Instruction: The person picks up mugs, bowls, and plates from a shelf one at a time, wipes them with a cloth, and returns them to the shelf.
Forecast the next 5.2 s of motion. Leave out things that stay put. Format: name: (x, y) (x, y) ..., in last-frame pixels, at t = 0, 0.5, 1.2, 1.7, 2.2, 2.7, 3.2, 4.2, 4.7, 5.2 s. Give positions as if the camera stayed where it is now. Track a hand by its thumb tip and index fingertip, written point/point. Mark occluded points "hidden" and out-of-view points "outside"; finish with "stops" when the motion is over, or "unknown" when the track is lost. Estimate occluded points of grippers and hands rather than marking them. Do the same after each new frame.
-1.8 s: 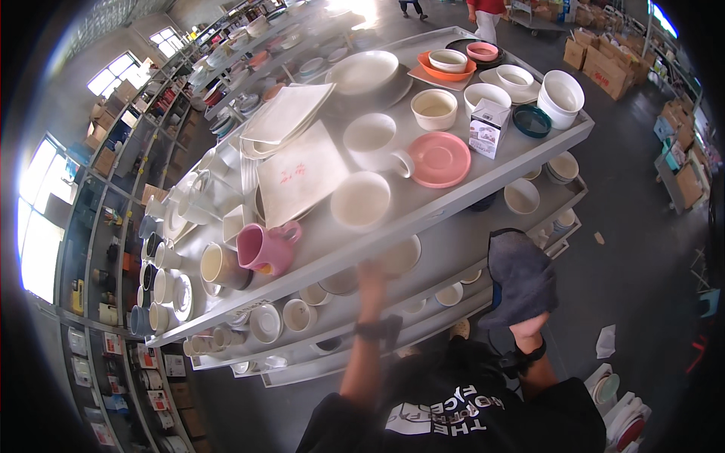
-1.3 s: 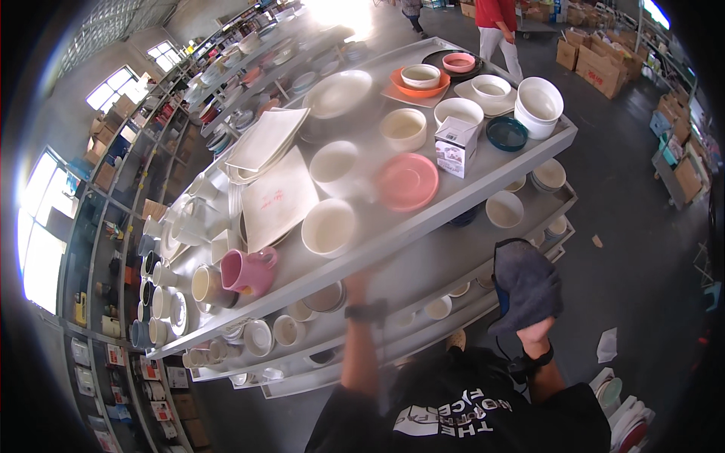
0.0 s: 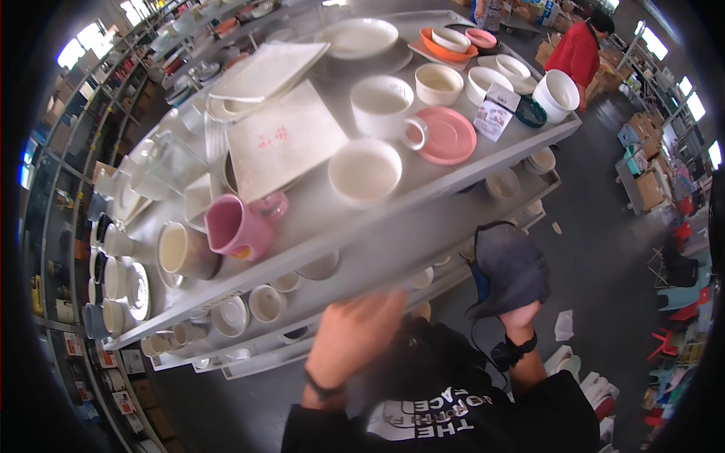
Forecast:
gray and blue cloth: (510, 268) (493, 277) (527, 243) (554, 217) (559, 213) (533, 215) (546, 208) (531, 232) (535, 221) (518, 230)
dark blue bowl: (464, 184) (464, 184) (464, 184) (464, 184) (459, 185) (478, 201) (523, 225) (527, 220) (522, 243) (516, 229)
left hand: (397, 313)/(397, 302) (382, 433)/outside (486, 311)/(493, 304) (452, 184)/(452, 189) (443, 178)/(446, 188) (459, 212)/(450, 199) (502, 241)/(491, 207) (509, 228)/(487, 203) (507, 257)/(513, 217) (507, 247)/(478, 220)
right hand: (538, 285)/(520, 252) (529, 297)/(511, 262) (558, 257)/(537, 228) (580, 220)/(559, 200) (583, 218)/(562, 198) (526, 243)/(534, 216) (524, 230)/(526, 201) (505, 257)/(508, 231) (530, 247)/(512, 223) (500, 250)/(495, 237)

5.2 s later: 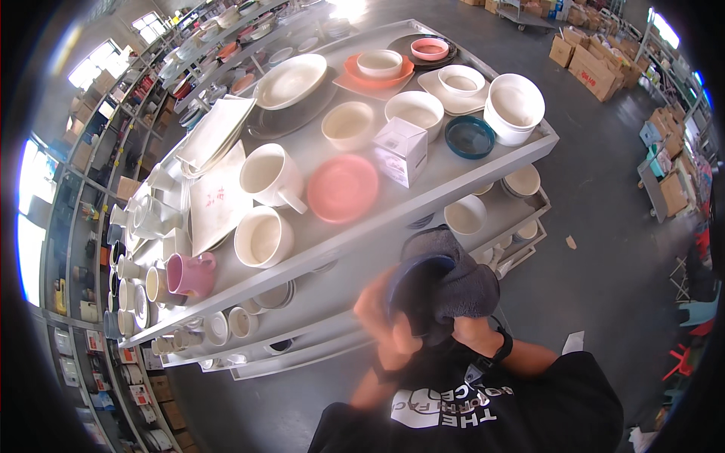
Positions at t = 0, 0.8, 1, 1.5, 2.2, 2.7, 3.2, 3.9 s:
gray and blue cloth: (462, 279) (464, 278) (483, 258) (472, 275) (471, 272) (490, 265) (502, 263) (543, 242)
dark blue bowl: (419, 294) (419, 291) (439, 287) (427, 285) (430, 290) (445, 287) (455, 272) (397, 242)
left hand: (408, 311)/(384, 278) (409, 314)/(386, 274) (453, 316)/(411, 272) (412, 307)/(390, 277) (427, 304)/(408, 277) (443, 308)/(435, 269) (439, 285)/(436, 252) (380, 258)/(375, 251)
right hand: (438, 299)/(433, 285) (435, 296)/(434, 273) (453, 269)/(450, 248) (437, 289)/(434, 267) (444, 284)/(440, 265) (457, 270)/(455, 252) (485, 275)/(488, 256) (550, 259)/(546, 231)

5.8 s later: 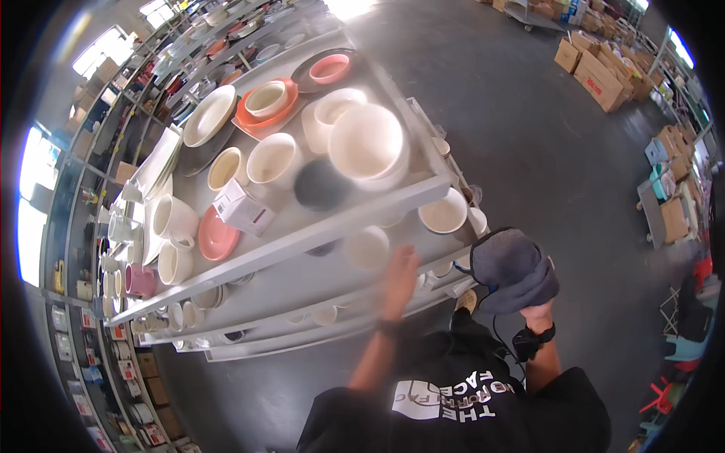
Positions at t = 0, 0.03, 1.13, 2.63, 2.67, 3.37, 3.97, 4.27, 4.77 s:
gray and blue cloth: (513, 272) (519, 270) (516, 239) (502, 246) (504, 246) (525, 229) (529, 231) (524, 233) (516, 230)
white bowl with pale blue outside: (443, 211) (443, 211) (438, 228) (471, 238) (471, 237) (448, 218) (443, 211) stops
left hand: (415, 257)/(410, 251) (425, 251)/(418, 245) (418, 250)/(412, 245) (445, 263)/(446, 253) (447, 262)/(447, 252) (433, 233)/(430, 229) (428, 224)/(424, 226) (395, 267)/(400, 270) (366, 264)/(360, 254)
right hand: (528, 295)/(531, 262) (532, 296)/(536, 263) (531, 252)/(517, 232) (494, 256)/(483, 241) (500, 255)/(486, 243) (553, 240)/(534, 220) (560, 241)/(539, 219) (555, 241)/(535, 220) (539, 244)/(526, 230)

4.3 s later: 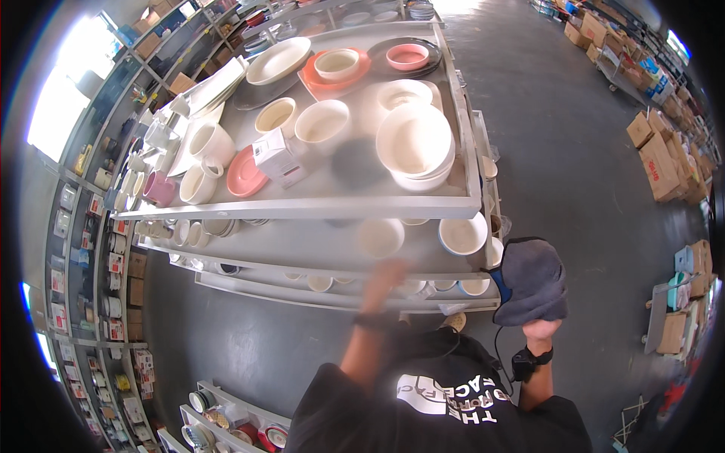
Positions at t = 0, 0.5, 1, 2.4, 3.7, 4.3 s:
gray and blue cloth: (530, 281) (524, 275) (484, 285) (481, 285) (470, 281) (488, 278)
plain white bowl: (381, 237) (386, 235) (401, 267) (435, 300) (425, 290) (449, 299)
left hand: (401, 263)/(404, 268) (376, 250)/(374, 239) (386, 282)/(385, 270) (424, 303)/(425, 272) (412, 291)/(420, 268) (444, 299)/(443, 267)
right hand: (555, 301)/(545, 273) (540, 297)/(533, 279) (474, 305)/(479, 282) (449, 287)/(444, 261) (445, 287)/(445, 279) (457, 279)/(463, 271)

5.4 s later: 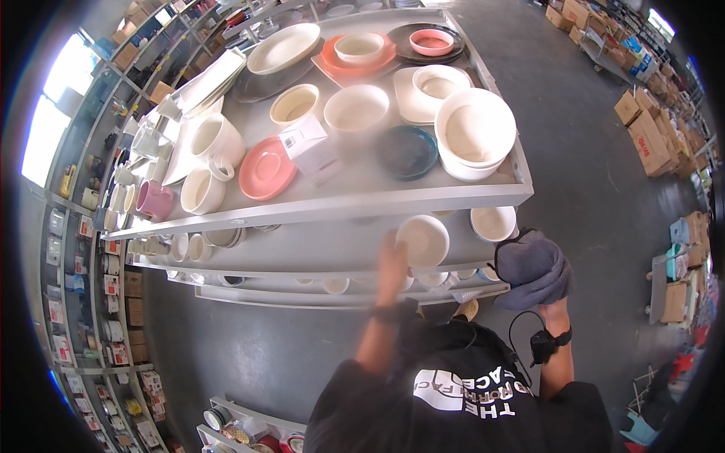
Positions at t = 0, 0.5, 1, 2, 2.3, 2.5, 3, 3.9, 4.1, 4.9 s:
small white printed box: (310, 148) (310, 148) (310, 148) (301, 139) (412, 269) (470, 322) (453, 356) (298, 347) (301, 344) (305, 151)
left hand: (404, 244)/(400, 233) (415, 236)/(415, 228) (410, 235)/(399, 225) (330, 141)/(273, 131) (413, 299)/(354, 216) (474, 370)/(420, 276) (470, 416)/(414, 327) (313, 389)/(289, 330) (310, 378)/(295, 320) (321, 169)/(287, 131)
right hand: (550, 277)/(546, 256) (548, 301)/(544, 276) (541, 296)/(538, 267) unknown

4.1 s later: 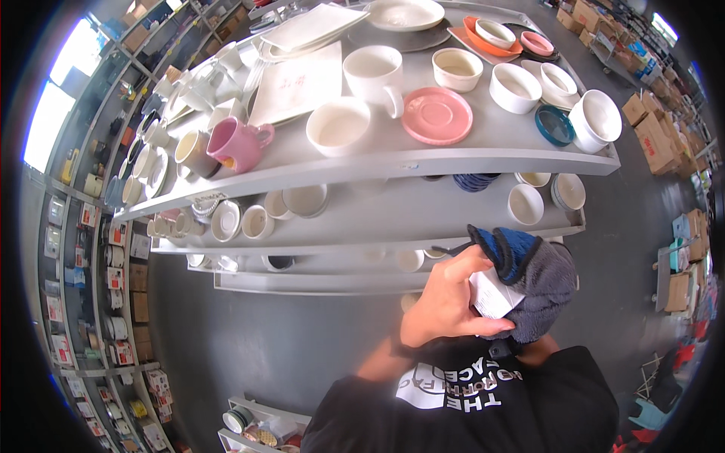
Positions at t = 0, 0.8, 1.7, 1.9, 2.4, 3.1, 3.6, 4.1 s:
gray and blue cloth: hidden hidden (551, 231) (544, 230) (512, 242) (483, 233) (480, 261) (459, 223)
small white printed box: (495, 292) (493, 106) (506, 109) stops
deep white cup-shaped bowl: (340, 126) (340, 126) (340, 126) (340, 126) (343, 129) (370, 193) (394, 226) (403, 205)
left hand: (507, 327)/(489, 267) (499, 125)/(477, 84) (446, 139)/(432, 107) (356, 145)/(317, 138) (372, 148)/(314, 105) (421, 224)/(316, 188) (295, 265)/(366, 183) (453, 291)/(417, 195)

